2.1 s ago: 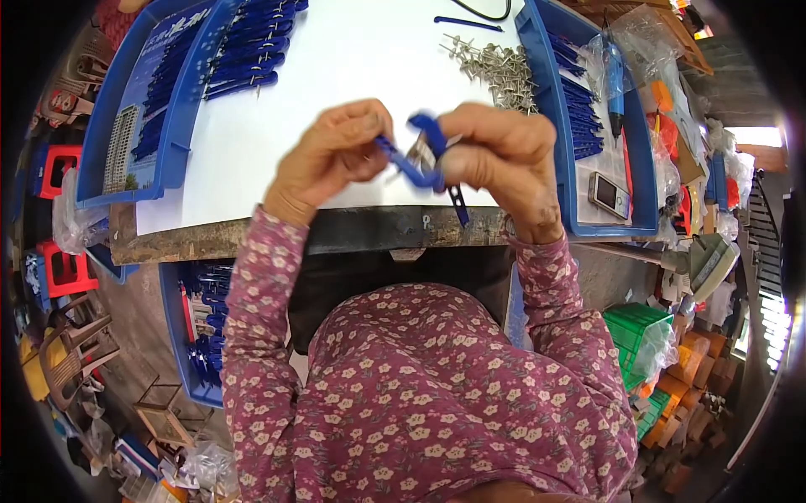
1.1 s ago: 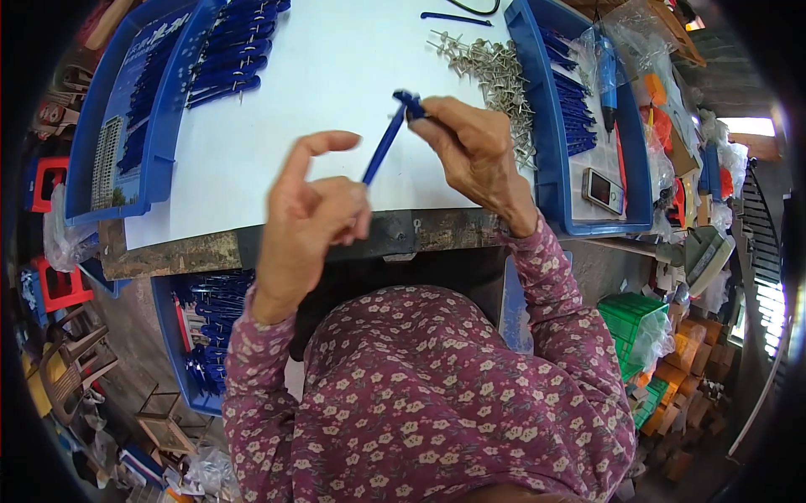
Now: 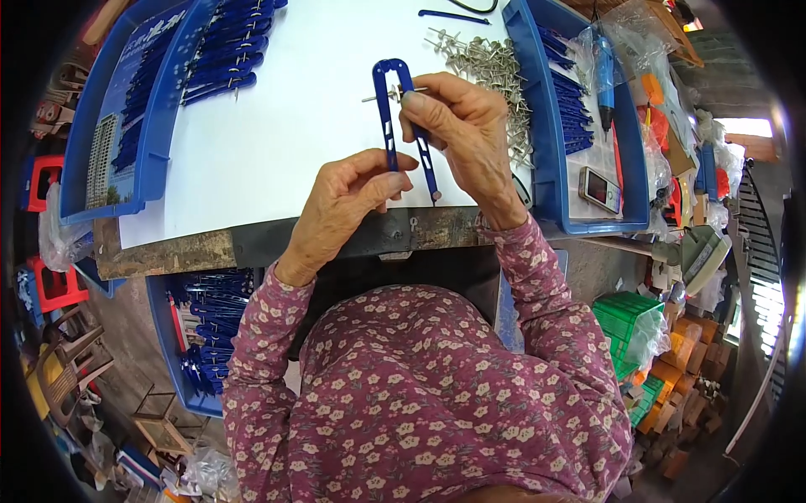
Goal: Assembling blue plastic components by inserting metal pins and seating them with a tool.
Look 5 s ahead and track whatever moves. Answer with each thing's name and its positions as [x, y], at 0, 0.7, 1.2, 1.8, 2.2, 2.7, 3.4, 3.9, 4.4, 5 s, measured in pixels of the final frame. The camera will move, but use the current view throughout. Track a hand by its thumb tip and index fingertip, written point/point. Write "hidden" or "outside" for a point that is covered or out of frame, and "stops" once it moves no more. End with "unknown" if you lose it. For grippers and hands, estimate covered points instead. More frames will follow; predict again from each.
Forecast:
blue plastic compass assembly with metal pin: [403, 126] [396, 135] [394, 148] [407, 151] [391, 135] [363, 176] [363, 192] [324, 235] [316, 227] [315, 230]
left hand: [402, 179]/[413, 167] [388, 181]/[378, 156] [364, 174]/[358, 136] [350, 118]/[376, 138] [383, 171]/[404, 173] [353, 210]/[368, 211] [346, 218]/[357, 227] [303, 242]/[295, 256] [285, 237]/[272, 225] [293, 253]/[288, 240]
right hand: [410, 99]/[397, 99] [404, 102]/[393, 105] [398, 128]/[400, 117] [416, 140]/[394, 127] [399, 116]/[391, 105] [372, 163]/[371, 148] [376, 181]/[374, 168] [373, 234]/[361, 207] [361, 232]/[351, 209] [363, 232]/[353, 211]

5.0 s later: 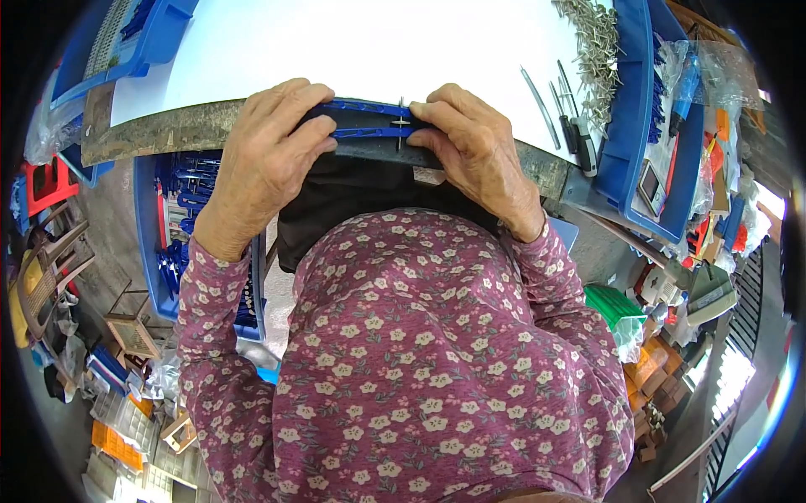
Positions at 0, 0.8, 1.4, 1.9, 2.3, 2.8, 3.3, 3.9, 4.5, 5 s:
blue plastic compass assembly with metal pin: [363, 119] [251, 122] [371, 125] [247, 126] [325, 126] [303, 122] [299, 136] [435, 44] outside outside
left hand: [325, 142]/[326, 123] [211, 138]/[210, 129] [324, 137]/[321, 129] [211, 140]/[211, 132] [274, 141]/[274, 132] [261, 133]/[267, 115] [268, 175]/[274, 149] [436, 71]/[433, 57] [465, 18]/[461, 6] [454, 17]/[449, 7]
right hand: [419, 138]/[417, 109] [297, 133]/[300, 115] [416, 148]/[418, 120] [295, 138]/[299, 122] [370, 141]/[369, 116] [350, 134]/[349, 118] [333, 126]/[331, 105] [489, 18]/[461, 4] outside outside

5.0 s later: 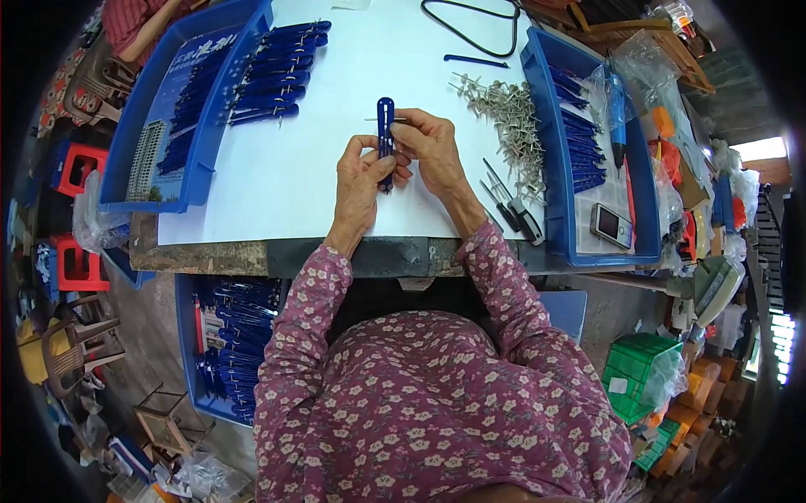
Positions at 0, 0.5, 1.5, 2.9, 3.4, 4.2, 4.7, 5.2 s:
blue plastic compass assembly with metal pin: [385, 142] [383, 145] [333, 90] hidden hidden hidden hidden hidden
metal pin with thumbwheel: hidden hidden hidden hidden hidden [440, 160] [443, 182] [448, 186]
left hand: [392, 155]/[388, 148] [387, 155]/[386, 147] [270, 140]/[273, 132] [337, 146]/[340, 141] [332, 147]/[334, 142] [173, 155]/[177, 144] [192, 167]/[191, 152] [194, 173]/[188, 161]
right hand: [399, 127]/[386, 119] [394, 121]/[385, 120] [372, 70]/[380, 86] [410, 53]/[416, 58] [468, 88]/[466, 82] [442, 154]/[449, 161] [444, 179]/[450, 184] [452, 182]/[453, 188]

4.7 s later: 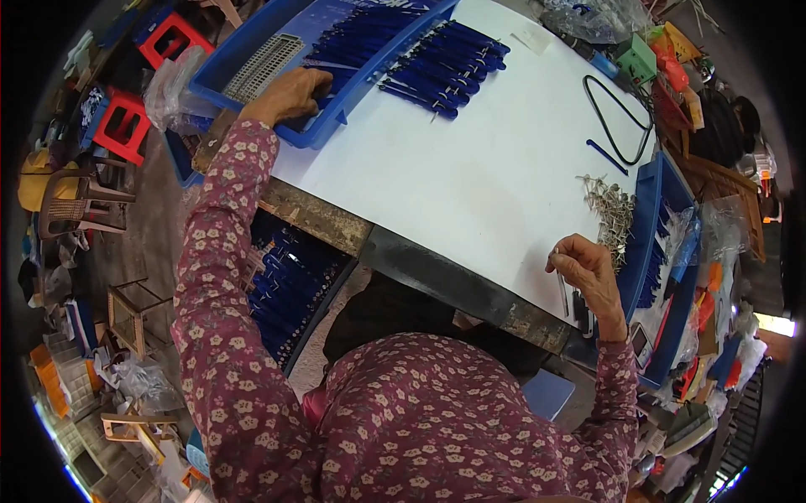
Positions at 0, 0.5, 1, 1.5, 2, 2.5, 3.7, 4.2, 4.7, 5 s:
single blue plastic compass leg: hidden hidden [340, 30] [509, 227] [504, 241] [506, 242] [511, 254] [506, 258] stops
metal pin with thumbwheel: [554, 257] [559, 264] [550, 293] [538, 251] [539, 239] [538, 237] [517, 270] [513, 273] stops
left hand: [315, 104]/[321, 88] [314, 110]/[314, 96] [345, 44]/[347, 26] [519, 208]/[529, 212] [516, 214]/[526, 226] [518, 216]/[527, 228] [518, 265]/[518, 259] [514, 269]/[512, 268] [517, 270]/[513, 270] [519, 274]/[516, 275]
right hand: [558, 256]/[556, 260] [566, 264]/[561, 267] [553, 298]/[541, 296] [545, 261]/[527, 250] [551, 246]/[528, 244] [551, 243]/[528, 244] [516, 278]/[517, 272] [516, 281]/[511, 270] [514, 280]/[509, 275] [506, 279]/[503, 277]

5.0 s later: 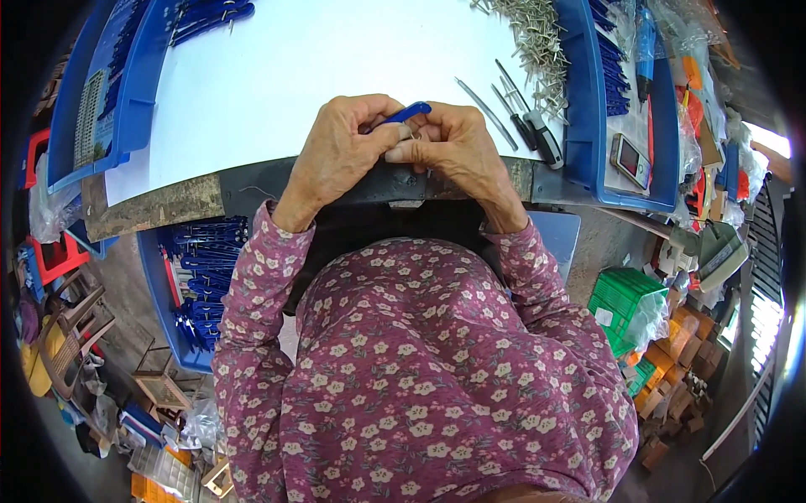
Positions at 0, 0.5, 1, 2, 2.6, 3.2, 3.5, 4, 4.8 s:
single blue plastic compass leg: [387, 121] [387, 121] [388, 116] [376, 135] [389, 115] [394, 123] [401, 127] [398, 127] [394, 123]
metal pin with thumbwheel: [412, 133] [414, 135] [412, 132] [429, 107] [409, 119] [416, 129] [420, 136] [415, 134] [413, 132]
left hand: [408, 125]/[410, 128] [406, 125]/[406, 130] [408, 121]/[411, 122] [392, 107]/[413, 105] [405, 119]/[415, 111] [406, 126]/[414, 120] [411, 130]/[418, 120] [409, 129]/[415, 121] [405, 127]/[411, 118]
right hand: [397, 140]/[397, 138] [395, 144]/[395, 141] [389, 152]/[395, 132] [428, 120]/[419, 101] [415, 127]/[407, 128] [417, 143]/[409, 138] [417, 153]/[412, 140] [418, 146]/[409, 144] [415, 141]/[410, 140]

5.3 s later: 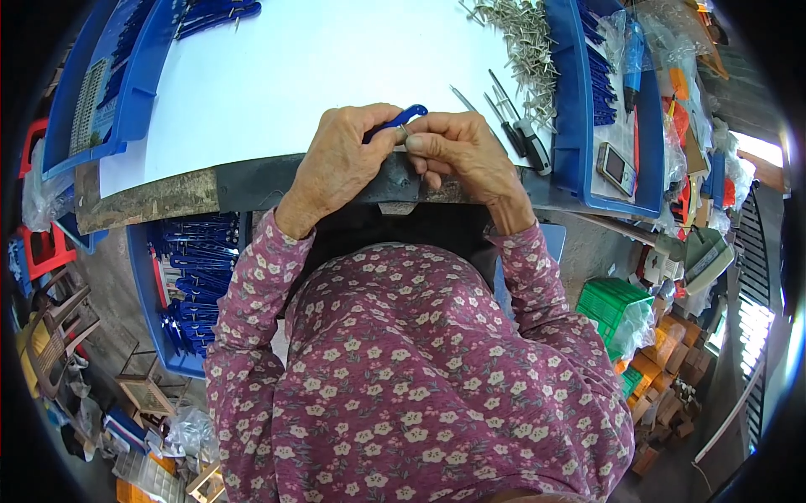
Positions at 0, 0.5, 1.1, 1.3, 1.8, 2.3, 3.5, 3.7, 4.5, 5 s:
single blue plastic compass leg: [389, 123] [381, 121] [379, 120] [381, 122] [377, 122] [379, 119] [383, 126] [384, 128] [400, 110] [413, 110]
metal pin with thumbwheel: [404, 133] [396, 128] [395, 130] [395, 130] [390, 129] [390, 128] [419, 105] [412, 108] [422, 116] [428, 120]
left hand: [397, 128]/[402, 124] [391, 125]/[395, 123] [389, 126]/[392, 127] [391, 127]/[393, 131] [386, 125]/[390, 132] [387, 125]/[390, 128] [399, 99]/[420, 95] [402, 103]/[421, 97] [416, 113]/[420, 100] [415, 116]/[422, 108]
right hand: [408, 139]/[401, 142] [399, 138]/[391, 141] [394, 140]/[389, 141] [398, 137]/[391, 142] [387, 142]/[387, 142] [384, 142]/[389, 139] [420, 116]/[410, 99] [418, 118]/[408, 106] [425, 122]/[418, 128] [418, 133]/[421, 134]

